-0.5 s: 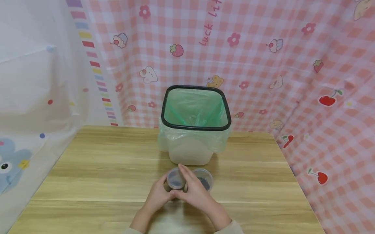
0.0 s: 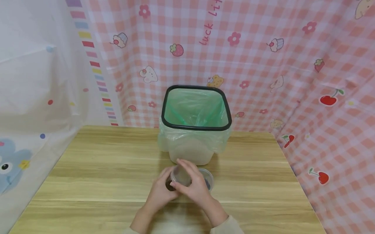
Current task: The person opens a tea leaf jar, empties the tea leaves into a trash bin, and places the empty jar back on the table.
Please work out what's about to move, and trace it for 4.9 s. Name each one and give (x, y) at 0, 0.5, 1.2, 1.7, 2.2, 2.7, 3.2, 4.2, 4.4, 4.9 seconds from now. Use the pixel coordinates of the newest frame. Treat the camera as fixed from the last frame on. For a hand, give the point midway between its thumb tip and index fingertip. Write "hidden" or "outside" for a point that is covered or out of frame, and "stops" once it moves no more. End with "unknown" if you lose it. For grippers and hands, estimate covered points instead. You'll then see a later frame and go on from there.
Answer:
narrow clear plastic tea jar: (176, 182) (181, 182) (181, 189) (181, 190) (181, 190) (182, 195) (183, 202) (187, 174) (188, 175) (191, 180)
clear round jar lid: (182, 175) (190, 173) (192, 179) (192, 180) (193, 180) (194, 183) (196, 188) (196, 163) (197, 164) (200, 169)
left hand: (181, 176) (187, 177) (190, 185) (190, 187) (192, 187) (192, 192) (190, 198) (192, 171) (192, 172) (197, 175)
right hand: (174, 170) (180, 168) (181, 175) (181, 177) (182, 179) (183, 182) (183, 190) (192, 155) (191, 155) (189, 162)

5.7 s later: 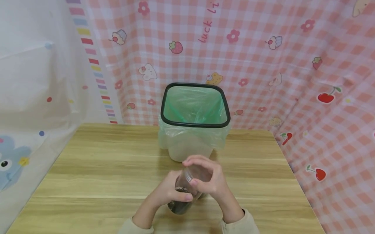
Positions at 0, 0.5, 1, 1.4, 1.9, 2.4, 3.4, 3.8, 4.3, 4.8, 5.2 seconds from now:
narrow clear plastic tea jar: (186, 191) (183, 198) (183, 169) (184, 170) (185, 173) (182, 184) (184, 202) (181, 172) (183, 175) (182, 184) (181, 194)
clear round jar lid: (198, 175) (198, 183) (191, 160) (193, 162) (195, 164) (193, 170) (194, 181) (187, 162) (190, 167) (189, 177) (189, 182)
left hand: (194, 185) (192, 193) (189, 166) (189, 167) (191, 169) (189, 179) (191, 193) (188, 169) (186, 171) (188, 180) (188, 190)
right hand: (187, 170) (188, 180) (192, 155) (187, 156) (187, 160) (184, 167) (185, 176) (190, 158) (185, 163) (183, 173) (183, 178)

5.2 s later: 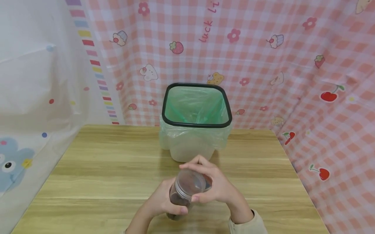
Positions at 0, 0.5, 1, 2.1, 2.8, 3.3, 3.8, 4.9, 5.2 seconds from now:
narrow clear plastic tea jar: (182, 194) (183, 179) (184, 181) (183, 179) (186, 191) (183, 181) (184, 186) (182, 182) (183, 186)
clear round jar lid: (190, 183) (191, 171) (193, 174) (192, 172) (195, 184) (192, 174) (192, 179) (191, 176) (194, 179)
left hand: (190, 191) (188, 176) (186, 177) (184, 175) (191, 188) (185, 179) (187, 183) (184, 178) (186, 184)
right hand: (185, 178) (191, 162) (186, 168) (186, 165) (190, 182) (189, 165) (187, 174) (189, 170) (193, 173)

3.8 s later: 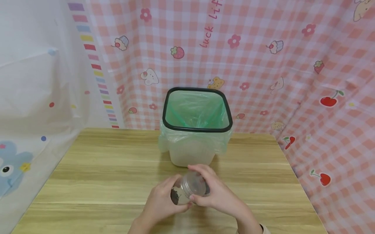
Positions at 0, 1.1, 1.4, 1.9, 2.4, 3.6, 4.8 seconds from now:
narrow clear plastic tea jar: (184, 191) (182, 187) (183, 190) (181, 190) (178, 191) (175, 192) (174, 190)
clear round jar lid: (193, 184) (192, 181) (195, 184) (216, 178) (230, 179) (230, 192) (228, 193)
left hand: (187, 188) (184, 183) (186, 188) (184, 190) (181, 188) (178, 188) (177, 187)
right hand: (188, 178) (189, 175) (193, 178) (209, 175) (225, 175) (224, 189) (232, 121)

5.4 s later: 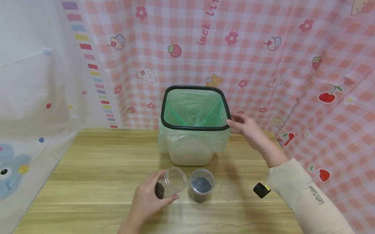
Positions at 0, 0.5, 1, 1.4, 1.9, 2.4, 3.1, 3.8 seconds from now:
narrow clear plastic tea jar: (170, 183) (155, 154) (148, 120) (151, 109) (150, 101) (155, 96) (160, 92) (162, 91)
left hand: (173, 180) (159, 155) (152, 122) (155, 111) (157, 102) (161, 98) (164, 97) (165, 94)

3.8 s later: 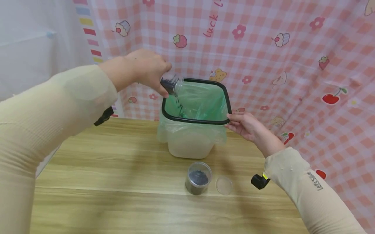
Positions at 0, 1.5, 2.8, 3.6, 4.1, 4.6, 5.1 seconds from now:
narrow clear plastic tea jar: (166, 83) (177, 95) (179, 100) (177, 100) (173, 102) (171, 103) (168, 102)
left hand: (169, 86) (174, 99) (174, 102) (174, 101) (172, 101) stops

